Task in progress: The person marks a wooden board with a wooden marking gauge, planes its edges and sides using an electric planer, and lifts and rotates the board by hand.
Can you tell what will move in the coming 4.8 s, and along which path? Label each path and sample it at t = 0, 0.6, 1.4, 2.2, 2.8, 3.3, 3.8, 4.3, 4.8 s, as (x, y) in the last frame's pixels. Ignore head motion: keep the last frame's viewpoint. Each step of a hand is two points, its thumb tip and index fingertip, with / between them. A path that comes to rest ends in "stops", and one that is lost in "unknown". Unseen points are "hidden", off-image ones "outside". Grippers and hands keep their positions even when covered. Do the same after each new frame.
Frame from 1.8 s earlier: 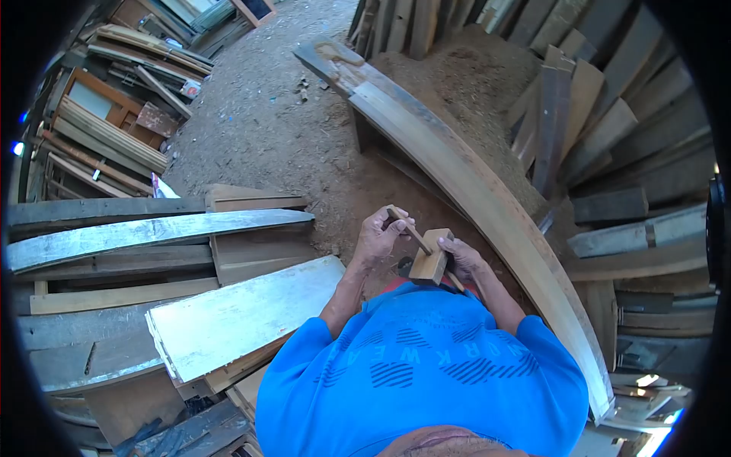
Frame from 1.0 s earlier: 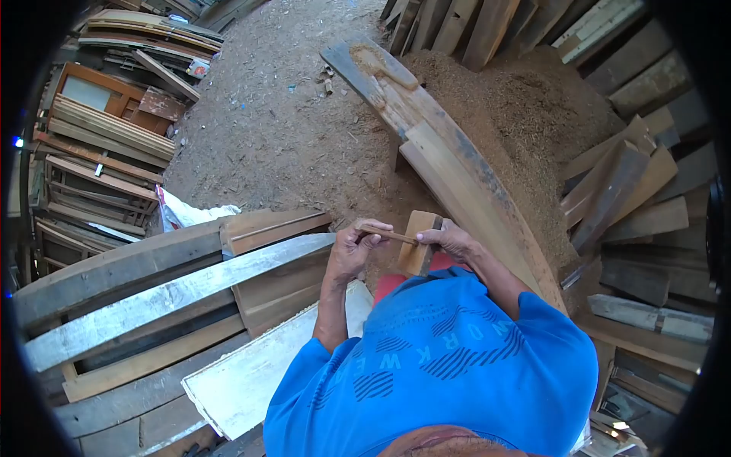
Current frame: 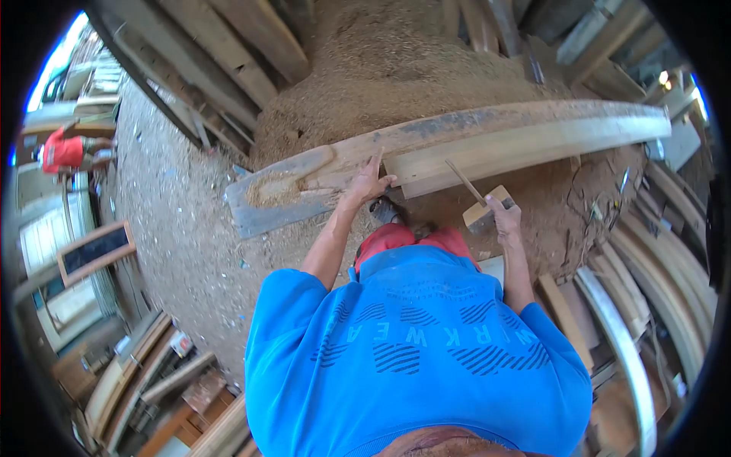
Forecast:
wooden marking gauge: (487, 210) (452, 197) (458, 196) (420, 209) (432, 205) (437, 203) (457, 196) (452, 195) (491, 185)
left hand: (392, 179)/(381, 151) (408, 181)/(392, 152) (384, 178)/(396, 154) (385, 177)/(394, 155) (385, 177)/(394, 154) (387, 177)/(394, 154) (387, 177)/(394, 154) (412, 156)/(410, 151) (411, 155)/(408, 152)
right hand: (487, 197)/(488, 196) (452, 187)/(464, 190) (442, 181)/(464, 193) (407, 192)/(416, 204) (413, 187)/(433, 200) (422, 186)/(425, 202) (444, 177)/(445, 192) (435, 180)/(458, 191) (474, 168)/(493, 181)

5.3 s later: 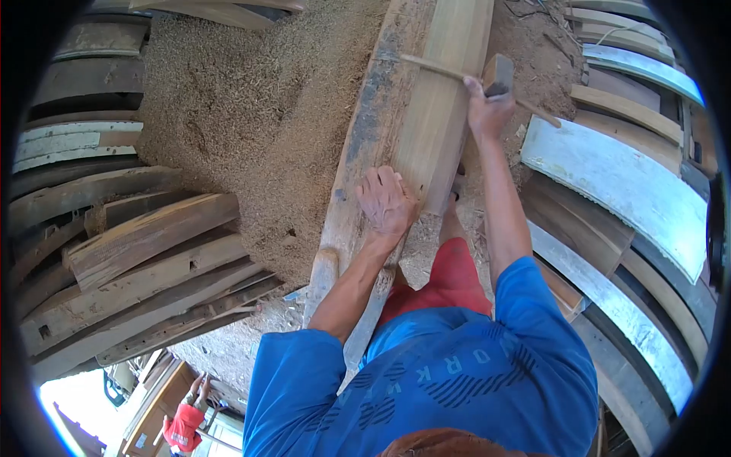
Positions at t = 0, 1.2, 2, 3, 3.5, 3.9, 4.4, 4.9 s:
wooden marking gauge: (498, 79) (503, 40) (507, 3) outside outside outside outside outside
left hand: (399, 176)/(392, 176) (437, 65)/(425, 63) (434, 57)/(424, 58) outside outside outside outside outside
right hand: (467, 80)/(484, 83) (479, 41)/(510, 33) (485, 4)/outside outside outside outside outside outside

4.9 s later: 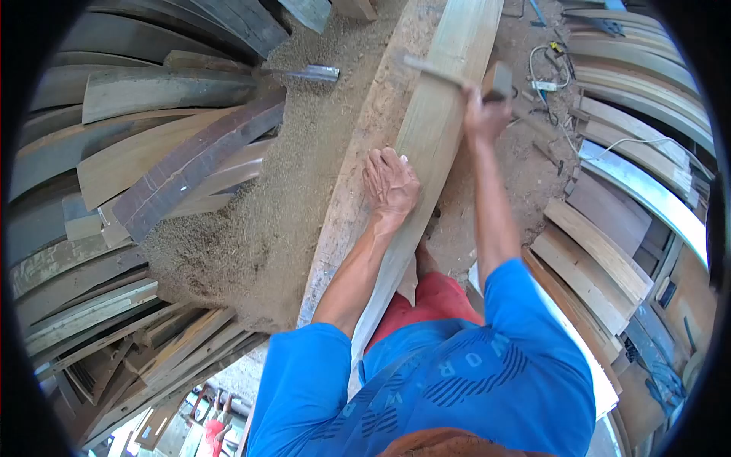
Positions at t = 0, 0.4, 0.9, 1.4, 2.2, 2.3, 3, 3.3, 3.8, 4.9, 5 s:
wooden marking gauge: (497, 85) (499, 73) (513, 18) (511, 26) outside outside outside outside outside outside outside
left hand: (404, 161)/(392, 160) (402, 160)/(391, 158) (420, 119)/(408, 117) (439, 61)/(427, 59) (456, 14)/(445, 11) (455, 13)/(445, 11) outside outside outside outside outside
right hand: (469, 85)/(487, 86) (473, 78)/(504, 69) (483, 19)/(507, 22) (488, 22)/(497, 27) outside outside outside outside outside outside outside

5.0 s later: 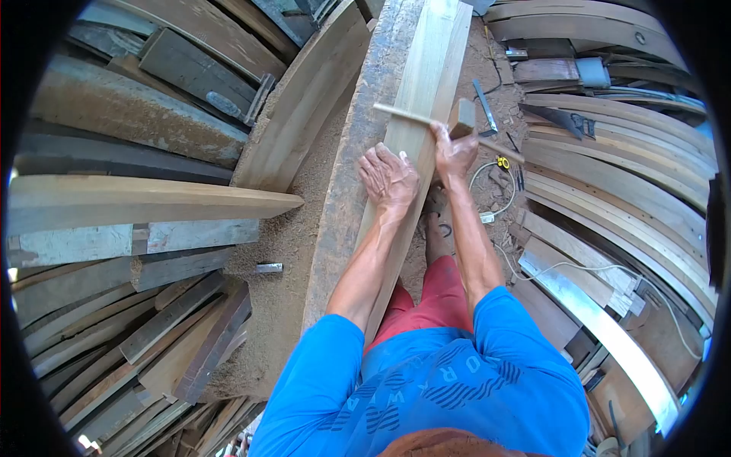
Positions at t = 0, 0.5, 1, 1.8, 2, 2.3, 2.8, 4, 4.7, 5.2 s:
wooden marking gauge: (463, 120) (480, 57) (470, 85) (483, 21) (485, 4) outside outside (561, 188) hidden hidden
long pale wooden board: (397, 211) (397, 211) (397, 211) (397, 211) (397, 211) (397, 211) (397, 211) (397, 211) (397, 211) (422, 90)
left hand: (404, 159)/(378, 146) (401, 154)/(381, 143) (402, 155)/(380, 144) (409, 106)/(394, 100) (409, 106)/(394, 98) (408, 109)/(393, 101) (407, 108)/(393, 99) (400, 108)/(384, 104) (407, 107)/(393, 100) (406, 109)/(391, 101)
right hand: (436, 119)/(455, 118) (452, 66)/(464, 67) (442, 98)/(467, 90) (455, 34)/(470, 40) (456, 15)/(475, 21) (459, 9)/(477, 13) outside (544, 195)/(548, 207) (522, 129)/(524, 130) outside

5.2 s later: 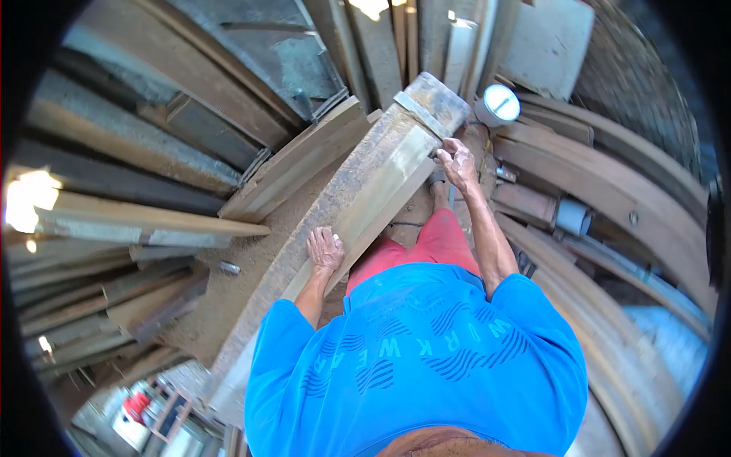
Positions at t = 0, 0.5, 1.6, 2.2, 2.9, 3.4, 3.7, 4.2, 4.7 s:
long pale wooden board: (343, 240) (343, 246) (333, 280) (341, 287) (323, 300) (304, 313) (302, 315) (317, 299) (300, 302)
left hand: (336, 238)/(328, 229) (366, 250)/(372, 254) (379, 247)/(376, 243) (390, 251)/(388, 250) (390, 249)/(392, 244) (388, 246)/(385, 242) (388, 245)/(383, 241) (388, 250)/(388, 251) (372, 232)/(378, 229)
right hand: (439, 152)/(444, 141) (421, 131)/(409, 128) (423, 197)/(420, 184) (415, 204)/(428, 190) (448, 187)/(446, 177) (441, 185)/(442, 178) (441, 182)/(442, 175) (440, 181)/(452, 171) (445, 200)/(430, 181)

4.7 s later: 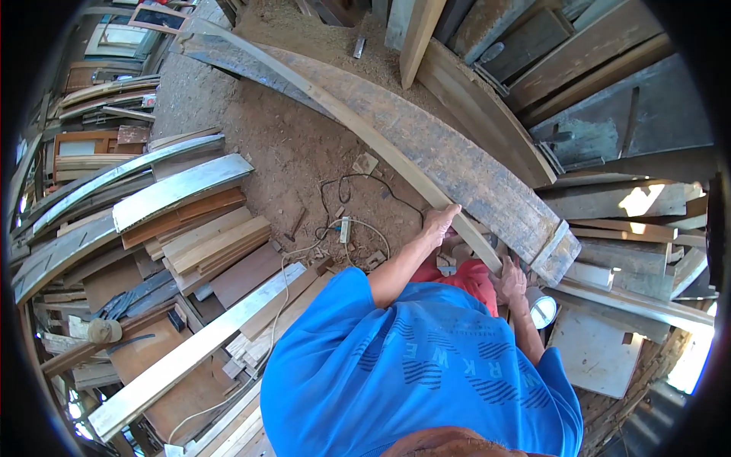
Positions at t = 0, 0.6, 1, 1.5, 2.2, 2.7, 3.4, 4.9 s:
long pale wooden board: (360, 129) (350, 121) (334, 118) (320, 107) (343, 156) (353, 162) (330, 150) (139, 388)
left hand: (460, 206)/(457, 209) (460, 205)/(460, 209) (466, 203)/(463, 203) (457, 195)/(440, 192) (406, 215)/(414, 216) (416, 231)/(421, 232) (426, 227)/(460, 211) (146, 375)/(150, 286)
right hand: (491, 274)/(504, 257) (492, 270)/(504, 258) (501, 265)/(511, 251) (501, 259)/(511, 245) (456, 244)/(461, 249) (460, 266)/(468, 258) (484, 292)/(498, 273) (325, 447)/outside

